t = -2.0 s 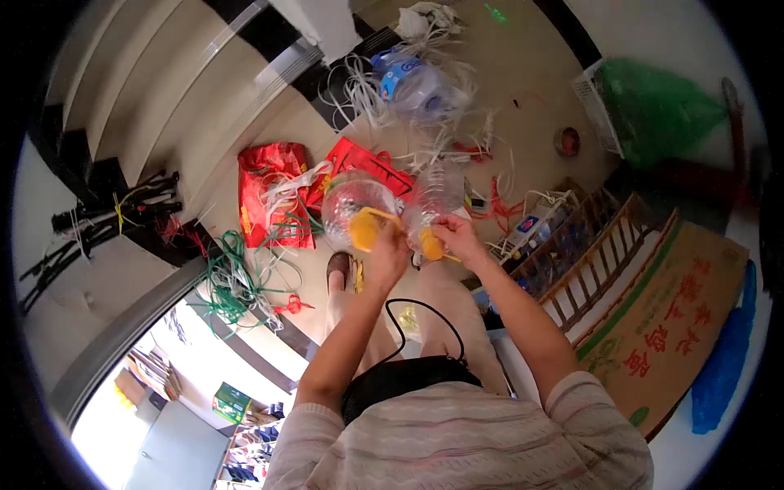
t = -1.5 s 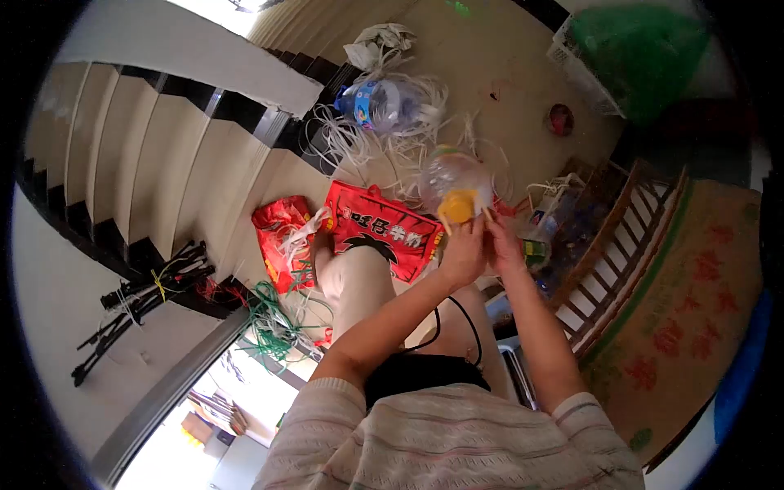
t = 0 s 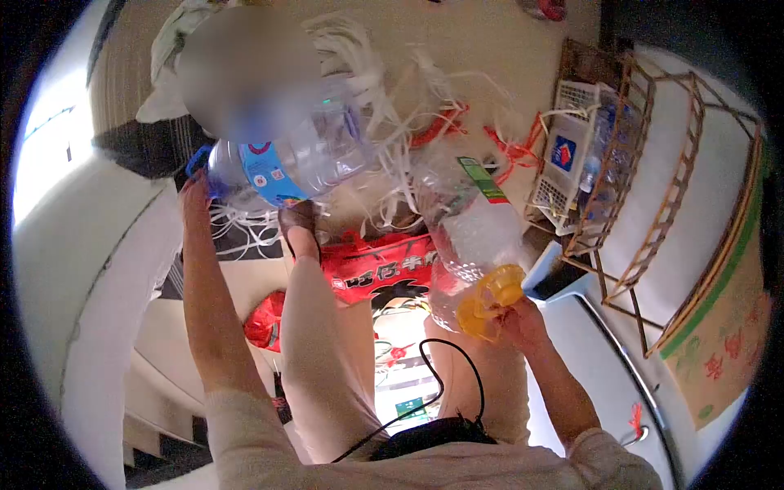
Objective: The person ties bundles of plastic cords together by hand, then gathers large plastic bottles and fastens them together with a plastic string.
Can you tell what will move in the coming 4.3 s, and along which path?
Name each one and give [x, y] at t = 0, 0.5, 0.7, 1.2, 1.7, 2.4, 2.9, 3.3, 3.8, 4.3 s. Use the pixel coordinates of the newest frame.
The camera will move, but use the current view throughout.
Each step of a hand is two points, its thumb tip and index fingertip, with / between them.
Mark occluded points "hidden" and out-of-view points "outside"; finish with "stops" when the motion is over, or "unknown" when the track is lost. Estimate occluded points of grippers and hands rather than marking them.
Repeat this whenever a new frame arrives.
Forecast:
large clear oil bottle with yellow cap: [456, 303] [502, 304] hidden hidden hidden [518, 193] [448, 248] [466, 253] [453, 223] [460, 238]
smaller ribbed oil bottle with yellow cap: [472, 227] [541, 223] [576, 223] [540, 189] [582, 181] [554, 246] [507, 251] [510, 247] [512, 246] [514, 242]
large water bottle with blue cap: [292, 149] [426, 175] [439, 191] [427, 196] [487, 189] [470, 260] [474, 298] [490, 289] [496, 290] [473, 288]
long red plastic cord bundle: [517, 149] [517, 149] [517, 149] [517, 149] [517, 149] [517, 149] [517, 149] [521, 154] [492, 145] [480, 129]
large bundle of white plastic straps: [349, 61] [349, 61] [349, 61] [349, 61] [345, 60] [329, 74] [317, 76] stops
small white plastic cord bundle: [435, 80] [435, 80] [435, 80] [435, 80] [435, 80] [435, 80] [435, 80] [435, 80] [435, 80] [430, 63]
left hand: [205, 175]/[203, 172] [479, 297]/[479, 283] [510, 310]/[513, 281] [559, 295]/[546, 287] [420, 55]/[424, 43] [370, 152]/[368, 148] [433, 142]/[422, 137] [507, 155]/[506, 145] [469, 163]/[462, 156] [458, 118]/[459, 102]
right hand: [514, 295]/[504, 290] [553, 281]/[540, 275] [566, 277]/[549, 258] [517, 259]/[516, 248] [568, 245]/[566, 236] [521, 303]/[514, 290] [484, 343]/[476, 334] [488, 337]/[483, 328] [492, 336]/[485, 326] [488, 333]/[478, 320]

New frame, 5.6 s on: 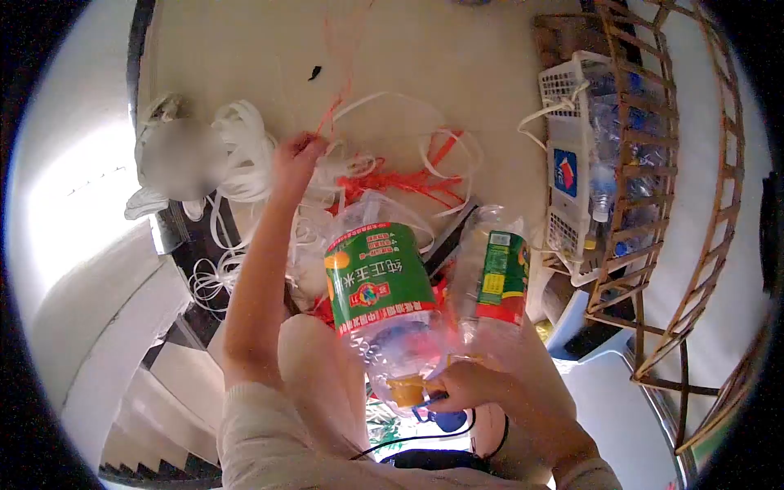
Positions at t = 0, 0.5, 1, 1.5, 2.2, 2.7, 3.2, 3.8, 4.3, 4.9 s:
large clear oil bottle with yellow cap: [382, 288] [381, 282] [287, 314] hidden outside outside outside outside outside outside
smaller ribbed oil bottle with yellow cap: [496, 282] [494, 290] [503, 440] outside outside hidden hidden outside outside outside
large water bottle with blue cap: [416, 355] [399, 379] [298, 437] outside outside outside outside outside outside outside
thin red plastic string: [333, 108] hidden hidden hidden hidden outside outside outside outside hidden
left hand: [320, 142]/[322, 141] [305, 408]/[306, 404] [285, 394]/[287, 395] [231, 420]/[232, 416] [316, 446]/[310, 441] outside outside outside outside outside
right hand: [429, 412]/[436, 396] [426, 395]/[425, 385] [365, 450]/[367, 402] unknown

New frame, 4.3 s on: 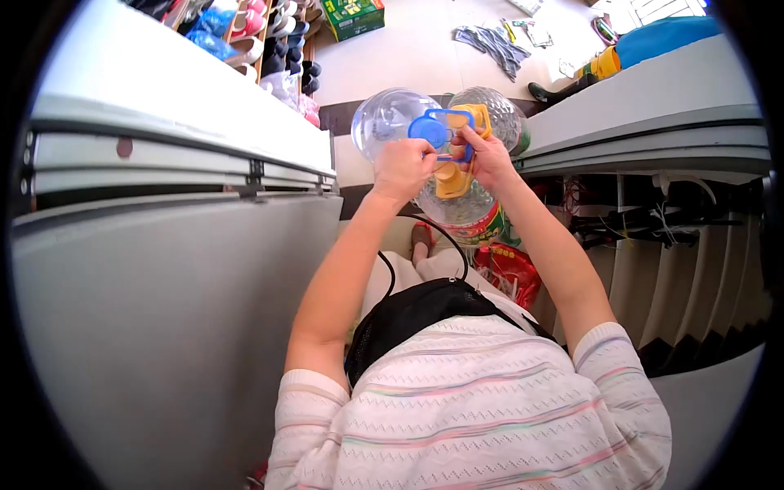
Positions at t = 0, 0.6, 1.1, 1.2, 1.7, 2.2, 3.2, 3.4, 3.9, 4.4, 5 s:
large clear oil bottle with yellow cap: [463, 206] [422, 95] [398, 35] [398, 28] outside outside outside stops
smaller ribbed oil bottle with yellow cap: [492, 120] [445, 29] outside outside outside outside outside outside outside outside outside
large water bottle with blue cap: [394, 125] [362, 43] outside outside outside outside outside outside outside outside outside
left hand: [433, 155]/[430, 156] [397, 38]/[396, 44] [386, 5]/[386, 11] [388, 1]/[388, 5] outside outside outside outside outside outside outside
right hand: [465, 127]/[460, 131] [414, 38]/[406, 44] outside/[385, 1] outside outside outside outside outside outside outside outside

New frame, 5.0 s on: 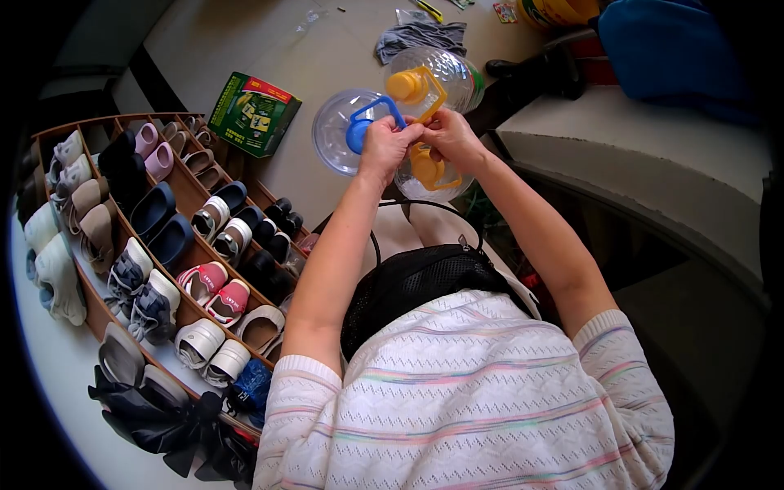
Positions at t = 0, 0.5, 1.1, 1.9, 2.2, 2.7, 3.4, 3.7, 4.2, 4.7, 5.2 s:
large clear oil bottle with yellow cap: [434, 171] [435, 169] [444, 170] [451, 171] [450, 167] [454, 176] [432, 170] [438, 165] [458, 115] [457, 105] [434, 88]
smaller ribbed oil bottle with yellow cap: [435, 83] [434, 77] [430, 90] [422, 76] [410, 68] [412, 64] [385, 93] [379, 98] [381, 77] [367, 102] [349, 110]
large water bottle with blue cap: [352, 130] [352, 125] [356, 148] [361, 144] [359, 145] [349, 136] [327, 153] [334, 162] [375, 162] [377, 173] [389, 175]
thin red plastic string: hidden hidden [428, 128] [449, 135] [443, 128] [428, 123] [418, 135] [408, 129] [413, 121] [380, 75] [399, 127]
left hand: [424, 123]/[421, 120] [411, 131]/[408, 128] [419, 132]/[410, 132] [448, 152]/[424, 133] [442, 144]/[415, 132] [425, 142]/[408, 130] [395, 136]/[386, 134] [373, 144]/[368, 142] [408, 124]/[403, 128] [291, 10]/outside [400, 128]/[405, 121]
right hand: [415, 127]/[418, 129] [418, 140]/[418, 145] [445, 131]/[443, 123] [450, 127]/[446, 94] [447, 120]/[441, 87] [438, 126]/[424, 104] [431, 132]/[432, 137] [424, 123]/[425, 130] [415, 134]/[423, 130] [417, 116]/[424, 122] [403, 123]/[407, 123]

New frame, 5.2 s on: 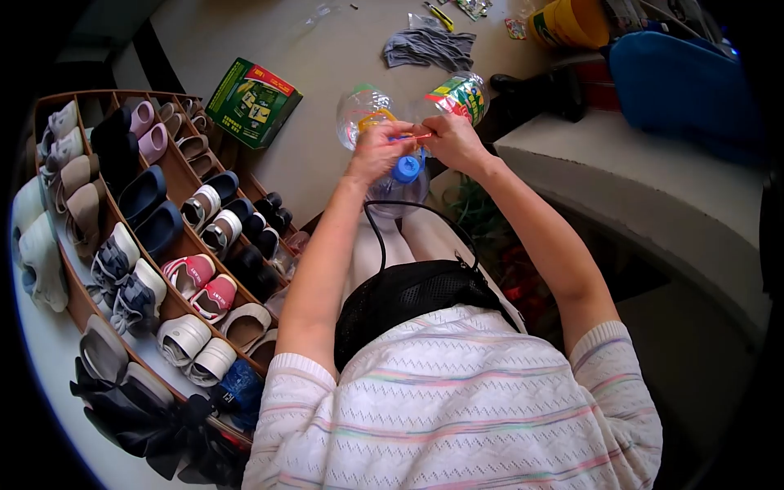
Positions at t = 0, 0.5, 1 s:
large clear oil bottle with yellow cap: [453, 102] [394, 75] [372, 73]
smaller ribbed oil bottle with yellow cap: [365, 113] [312, 113] [302, 133]
large water bottle with blue cap: [398, 184] [369, 172] [372, 179]
thin red plastic string: [414, 136] [390, 126] [395, 121]
left hand: [415, 138]/[419, 131] [390, 128]/[395, 120] [388, 119]/[387, 112]
right hand: [420, 133]/[422, 134] [399, 108]/[400, 125] [397, 87]/[394, 113]

